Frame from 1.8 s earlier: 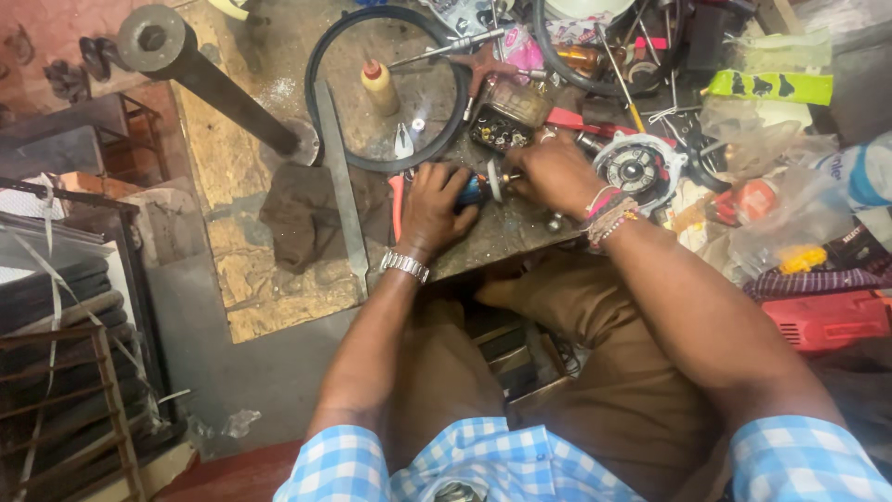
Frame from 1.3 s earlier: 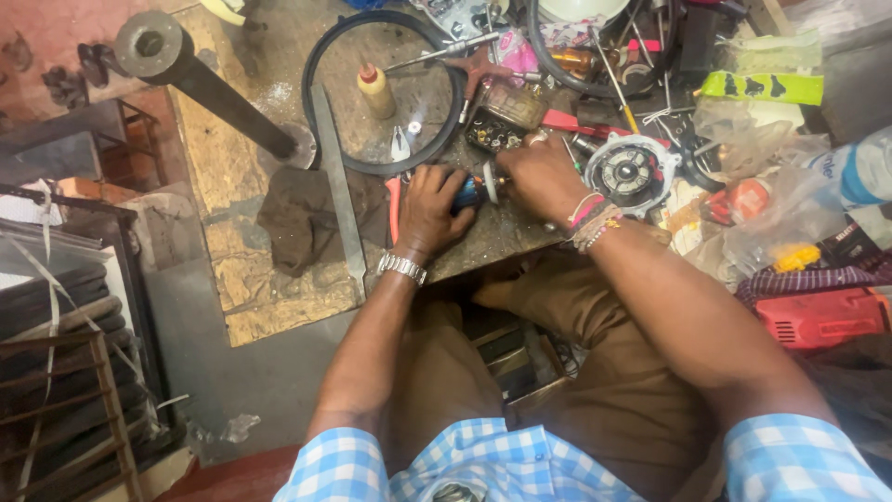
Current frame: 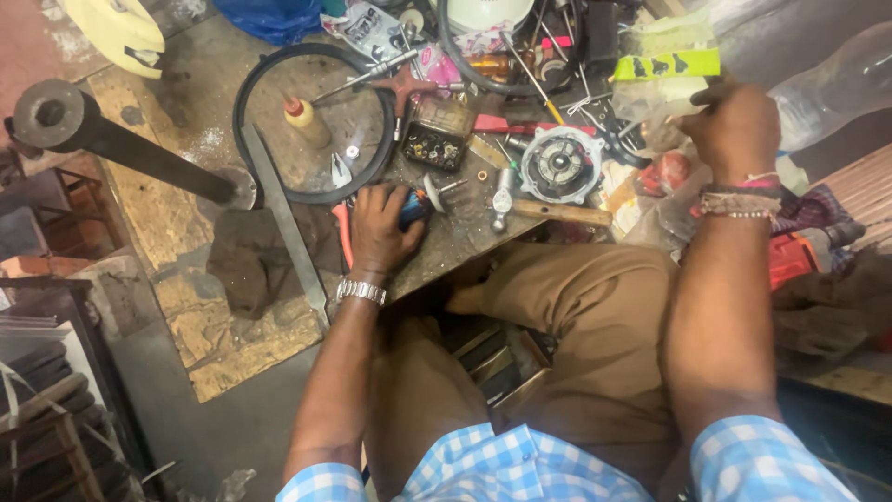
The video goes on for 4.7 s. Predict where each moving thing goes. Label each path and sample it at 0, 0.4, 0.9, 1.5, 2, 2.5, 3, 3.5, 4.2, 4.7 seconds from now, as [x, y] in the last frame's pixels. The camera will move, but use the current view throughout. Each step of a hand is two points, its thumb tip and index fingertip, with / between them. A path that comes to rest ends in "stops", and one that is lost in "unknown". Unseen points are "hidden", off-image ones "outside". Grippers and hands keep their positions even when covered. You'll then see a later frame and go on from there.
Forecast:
right hand: [683, 116]/[697, 100] [489, 143]/[495, 128] [484, 139]/[481, 126] [464, 118]/[467, 82] [460, 123]/[457, 110] [461, 129]/[460, 119] [457, 141]/[457, 144] [465, 138]/[455, 134] [466, 140]/[446, 125] [455, 148]/[456, 142]

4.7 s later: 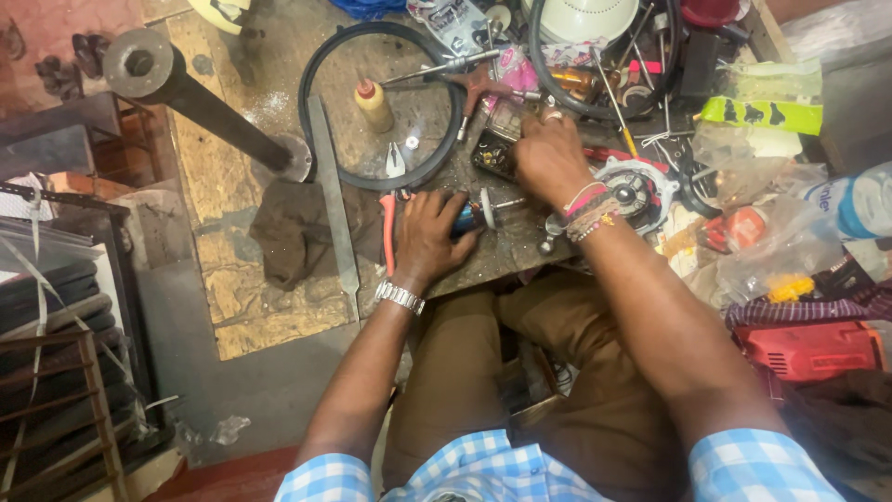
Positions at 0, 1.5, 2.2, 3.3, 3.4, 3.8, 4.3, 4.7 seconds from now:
right hand: [527, 158]/[529, 152] [547, 172]/[530, 168] [551, 152]/[534, 142] [530, 162]/[537, 154] [526, 173]/[536, 156] [535, 155]/[540, 141] [530, 160]/[534, 144] [539, 157]/[529, 147]

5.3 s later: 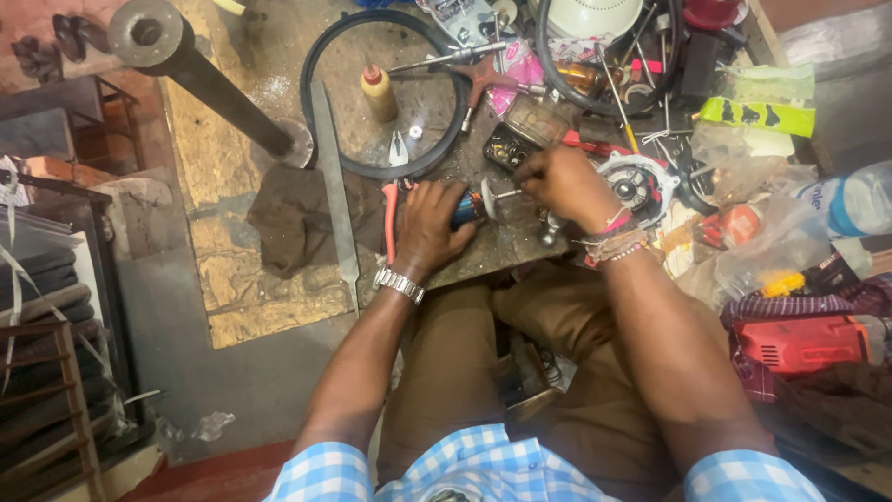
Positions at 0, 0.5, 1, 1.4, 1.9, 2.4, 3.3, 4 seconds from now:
small brass bushing: [531, 170] [528, 189] [527, 192] [523, 186] [524, 188] hidden hidden hidden
right hand: [528, 187]/[519, 178] [536, 193]/[524, 182] [531, 196]/[525, 184] [528, 192]/[517, 180] [530, 193]/[521, 176] [519, 154]/[508, 146] [534, 150]/[529, 132] [543, 152]/[534, 138]

